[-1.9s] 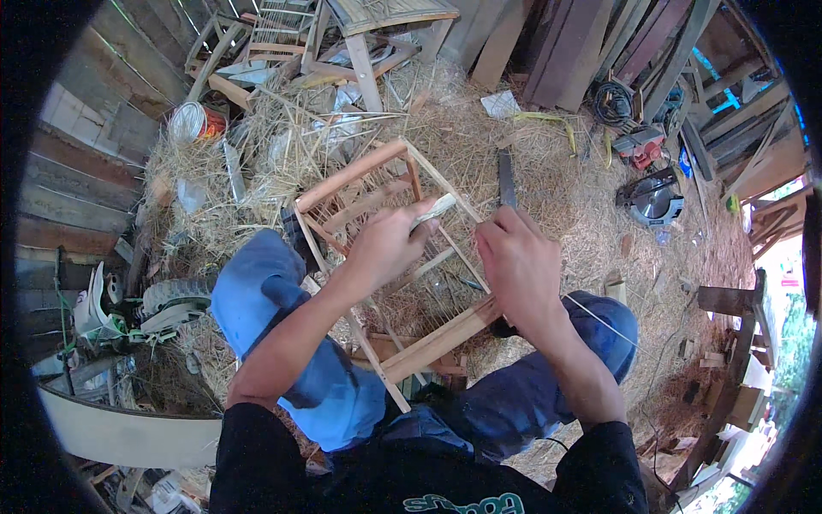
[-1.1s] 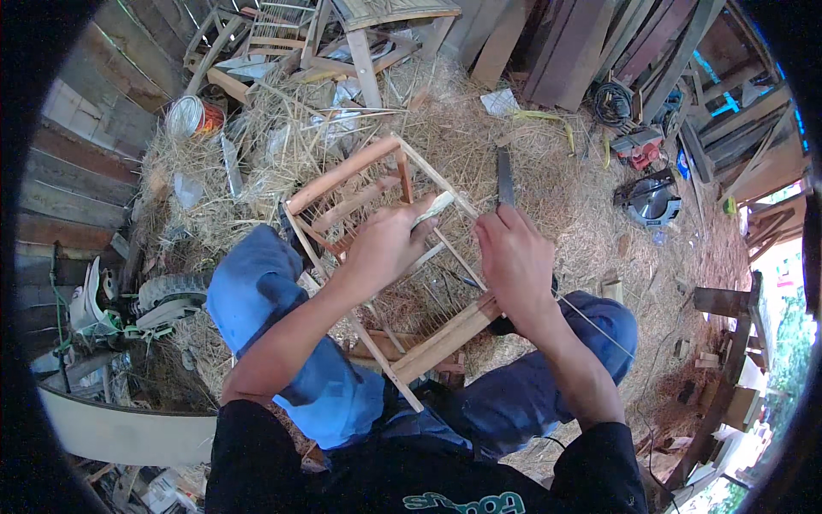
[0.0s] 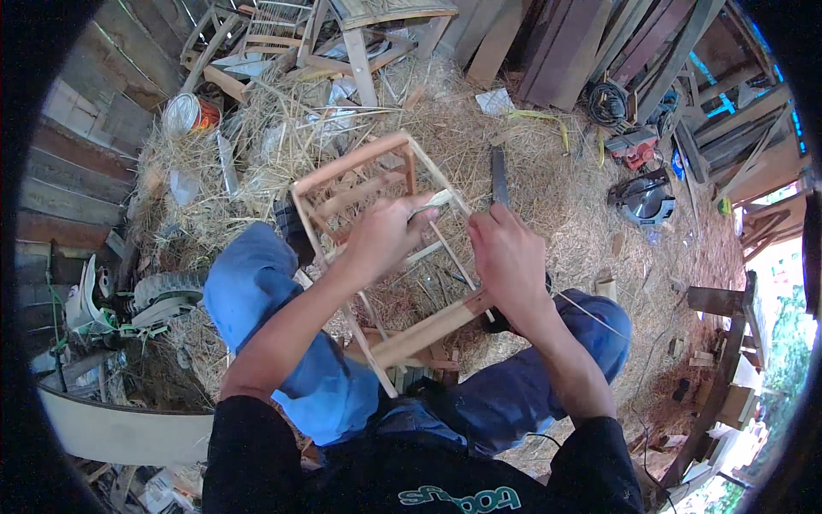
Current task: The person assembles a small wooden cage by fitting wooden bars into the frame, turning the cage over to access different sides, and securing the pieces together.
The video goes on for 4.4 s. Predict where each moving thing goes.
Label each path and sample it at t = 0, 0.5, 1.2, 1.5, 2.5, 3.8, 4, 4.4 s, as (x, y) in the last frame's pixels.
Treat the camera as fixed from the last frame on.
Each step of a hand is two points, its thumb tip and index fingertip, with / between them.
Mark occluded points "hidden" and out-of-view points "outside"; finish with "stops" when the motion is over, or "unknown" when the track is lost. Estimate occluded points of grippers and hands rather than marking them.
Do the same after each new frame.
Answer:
small wooden cage frame: (396, 257) (399, 250) (388, 255) (392, 254) (393, 257) (437, 297) (433, 304) (430, 304)
thin bamboo rod: (545, 281) (541, 279) (547, 296) (551, 308) (548, 309) hidden hidden (481, 188)
right hand: (483, 242)/(481, 232) (470, 225)/(475, 225) (461, 224)/(471, 227) (463, 234)/(471, 235) (465, 228)/(472, 231) (492, 196)/(488, 220) (488, 199)/(485, 224) (486, 208)/(488, 225)

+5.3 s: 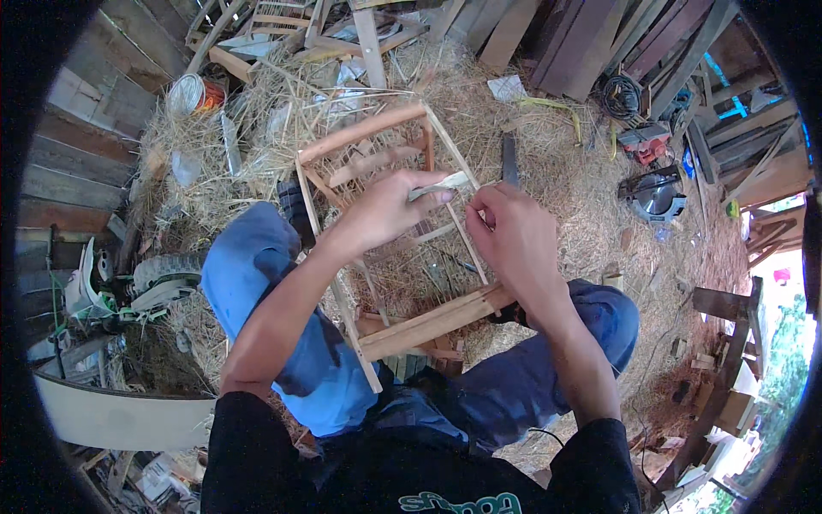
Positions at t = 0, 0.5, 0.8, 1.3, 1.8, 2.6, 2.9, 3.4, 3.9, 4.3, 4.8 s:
small wooden cage frame: (398, 242) (399, 240) (402, 248) (399, 243) (400, 236) (403, 231) (394, 217) (393, 233) (418, 252) (413, 252) (398, 245)
thin bamboo rod: (535, 251) (551, 292) (555, 294) hidden hidden hidden hidden hidden (493, 309) (488, 312) (473, 298)
left hand: (446, 200)/(447, 182) (444, 212)/(448, 186) (448, 214)/(450, 191) (445, 211)/(447, 197) (440, 199)/(444, 182) (443, 200)/(450, 178) (437, 187)/(441, 165) (443, 213)/(446, 193) (465, 247)/(469, 229) (460, 249)/(460, 232) (448, 248)/(442, 231)
right hand: (474, 209)/(480, 211) (475, 216)/(481, 216) (476, 220)/(482, 220) (473, 220)/(481, 222) (471, 205)/(480, 207) (473, 208)/(483, 214) (476, 216)/(485, 220) (470, 229)/(476, 227) (488, 190)/(495, 184) (466, 184)/(473, 182) (451, 181)/(458, 182)

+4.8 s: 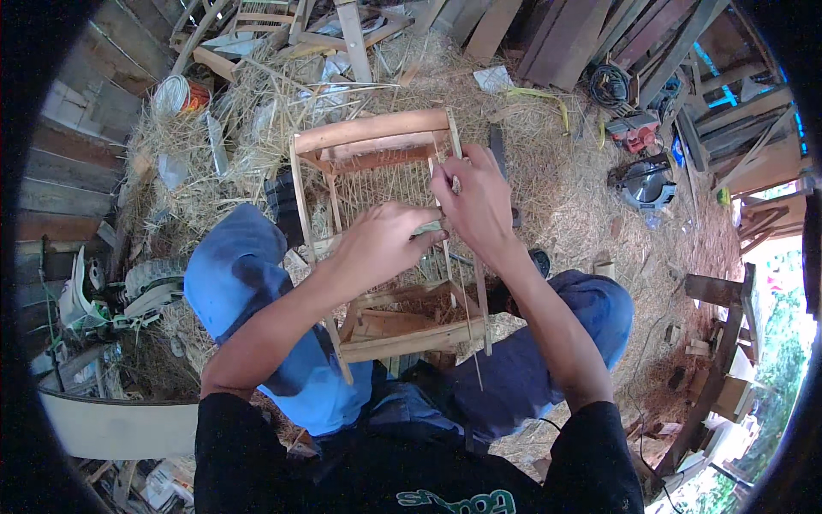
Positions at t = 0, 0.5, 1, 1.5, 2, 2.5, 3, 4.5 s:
small wooden cage frame: (387, 239) (388, 241) (396, 242) (395, 244) (395, 245) (396, 246) (397, 247) (404, 239)
thin bamboo rod: (464, 290) (463, 295) (470, 299) (470, 299) (470, 296) (471, 290) (470, 278) (474, 265)
right hand: (438, 173)/(446, 174) (439, 181)/(445, 177) (449, 175)/(455, 179) (449, 175)/(452, 179) (445, 178)/(451, 179) (444, 175)/(451, 182) (446, 178)/(452, 185) (460, 174)/(466, 170)

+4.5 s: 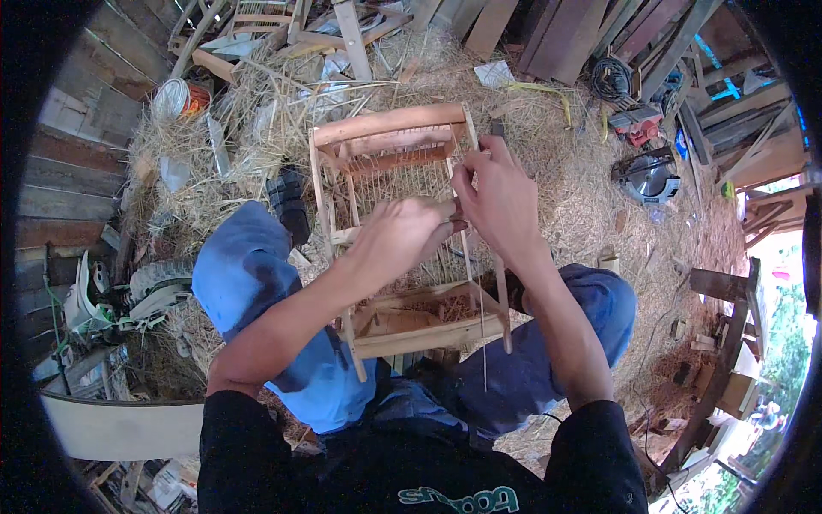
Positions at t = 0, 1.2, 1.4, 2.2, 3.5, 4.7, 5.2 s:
small wooden cage frame: (406, 236) (408, 240) (409, 242) (403, 232) (349, 134) (351, 150) (346, 149)
thin bamboo rod: (477, 262) (486, 261) (484, 258) (492, 268) (392, 103) (385, 106) (379, 112)
left hand: (452, 229)/(447, 217) (449, 230)/(438, 223) (448, 235)/(439, 227) (445, 212)/(441, 200) (376, 117)/(361, 98) (373, 110)/(369, 123) (367, 113)/(372, 130)
right hand: (461, 171)/(467, 166) (460, 175)/(466, 168) (457, 170)/(461, 158) (455, 175)/(460, 154) (502, 141)/(518, 117) (495, 145)/(514, 120) (486, 150)/(505, 125)

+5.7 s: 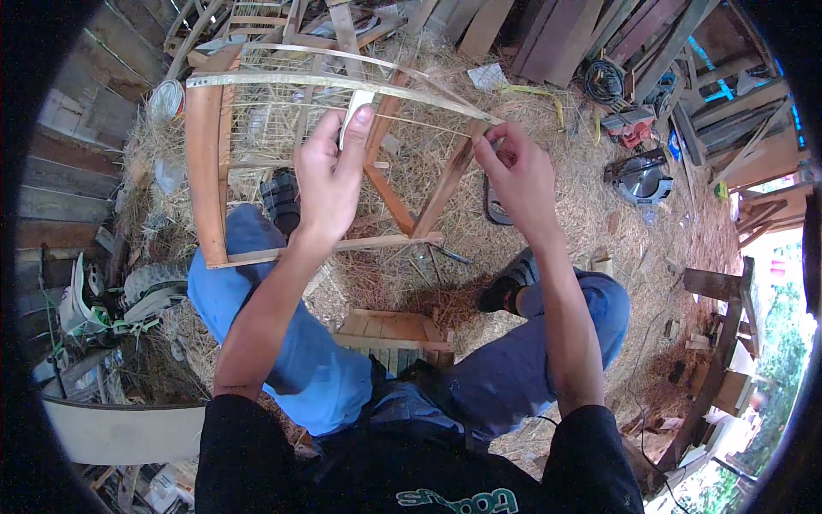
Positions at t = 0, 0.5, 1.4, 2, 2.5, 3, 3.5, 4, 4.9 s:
small wooden cage frame: (331, 149) (329, 150) (369, 167) (388, 182) (379, 202) (385, 182) (466, 194) (463, 164) (398, 238)
thin bamboo rod: (362, 113) (361, 115) (384, 107) (394, 118) (394, 140) (386, 125) hidden hidden (406, 251)
left hand: (361, 116)/(365, 140) (384, 120)/(379, 134) (355, 95)/(369, 126) (368, 115)/(375, 147) (382, 142)/(385, 165) (369, 128)/(376, 149) (417, 197)/(409, 197) (428, 167)/(416, 164) (416, 150)/(409, 170)
right hand: (475, 143)/(492, 141) (471, 144)/(484, 150) (500, 146)/(506, 146) (509, 141)/(516, 138) (488, 137)/(495, 139) (518, 133)/(533, 111) (509, 153)/(524, 109) (502, 169)/(503, 130) (430, 172)/(457, 145)

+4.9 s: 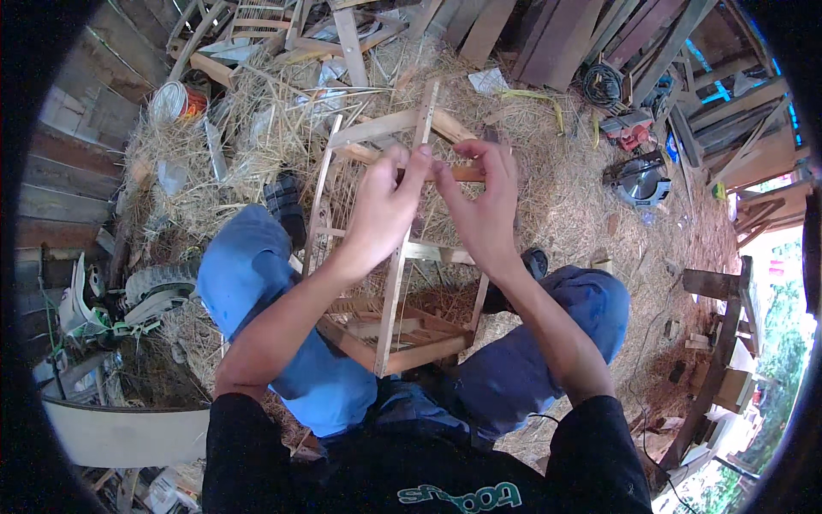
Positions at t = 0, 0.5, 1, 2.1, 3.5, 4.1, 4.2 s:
thin bamboo rod: (412, 251) (412, 224) (423, 237) (415, 241) stops
left hand: (422, 152)/(415, 171) (408, 141)/(398, 111) (412, 146)/(403, 129) stops
right hand: (436, 174)/(462, 147) (415, 176)/(433, 146) (425, 184)/(437, 149) (434, 186)/(438, 155) stops

